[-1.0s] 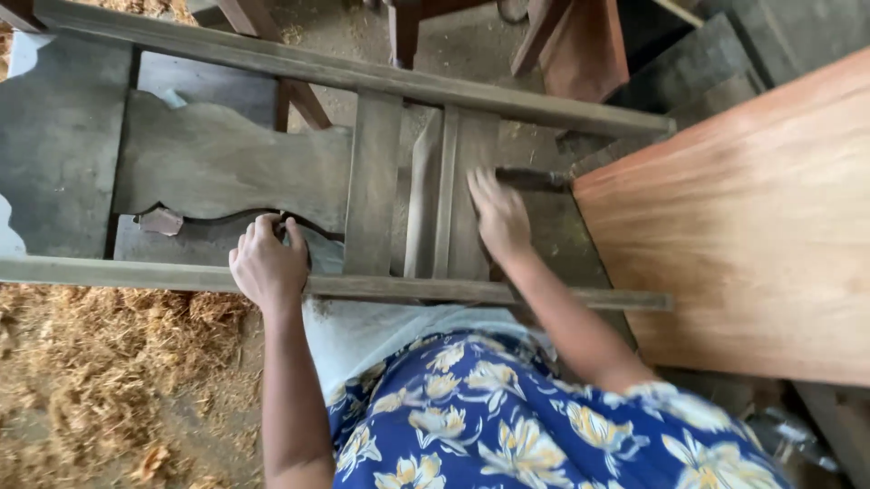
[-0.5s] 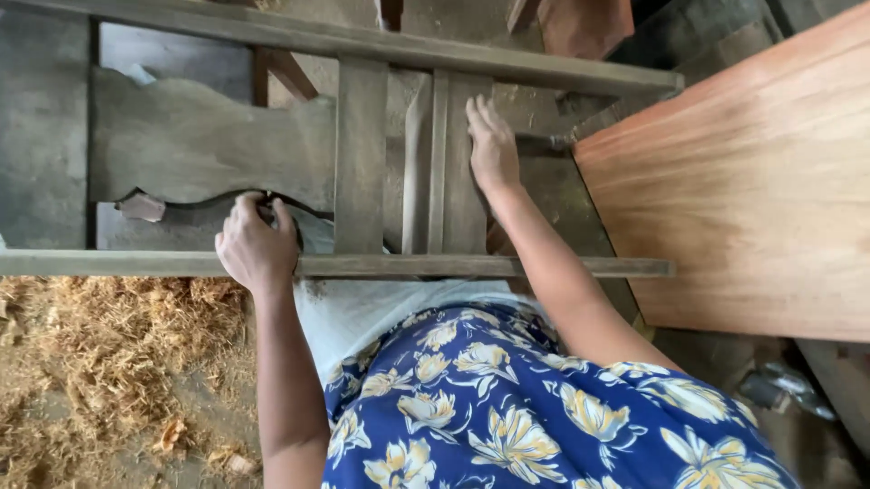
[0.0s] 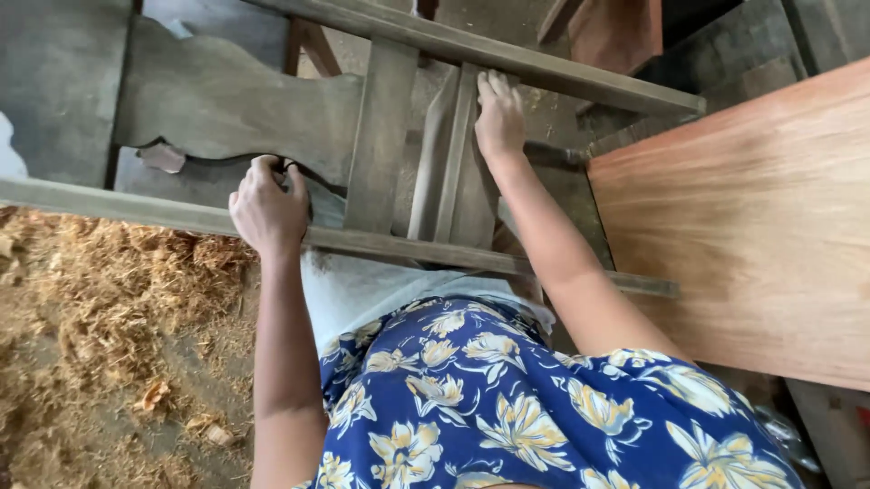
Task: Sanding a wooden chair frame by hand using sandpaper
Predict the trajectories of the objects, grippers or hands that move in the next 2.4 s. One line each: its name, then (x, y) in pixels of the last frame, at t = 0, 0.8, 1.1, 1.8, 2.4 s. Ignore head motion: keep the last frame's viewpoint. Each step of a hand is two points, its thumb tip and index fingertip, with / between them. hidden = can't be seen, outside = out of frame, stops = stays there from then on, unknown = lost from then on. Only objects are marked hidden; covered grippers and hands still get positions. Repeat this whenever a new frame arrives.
small piece of sandpaper: hidden hidden (472, 256) (497, 235) (382, 154)
left hand: (288, 164)/(274, 165) (295, 169)/(281, 171) (307, 170)/(284, 157) (468, 247)/(456, 210) (242, 142)/(192, 120)
right hand: (486, 102)/(479, 76) (458, 110)/(449, 82) (483, 259)/(467, 243) (510, 241)/(498, 224) (371, 146)/(383, 148)

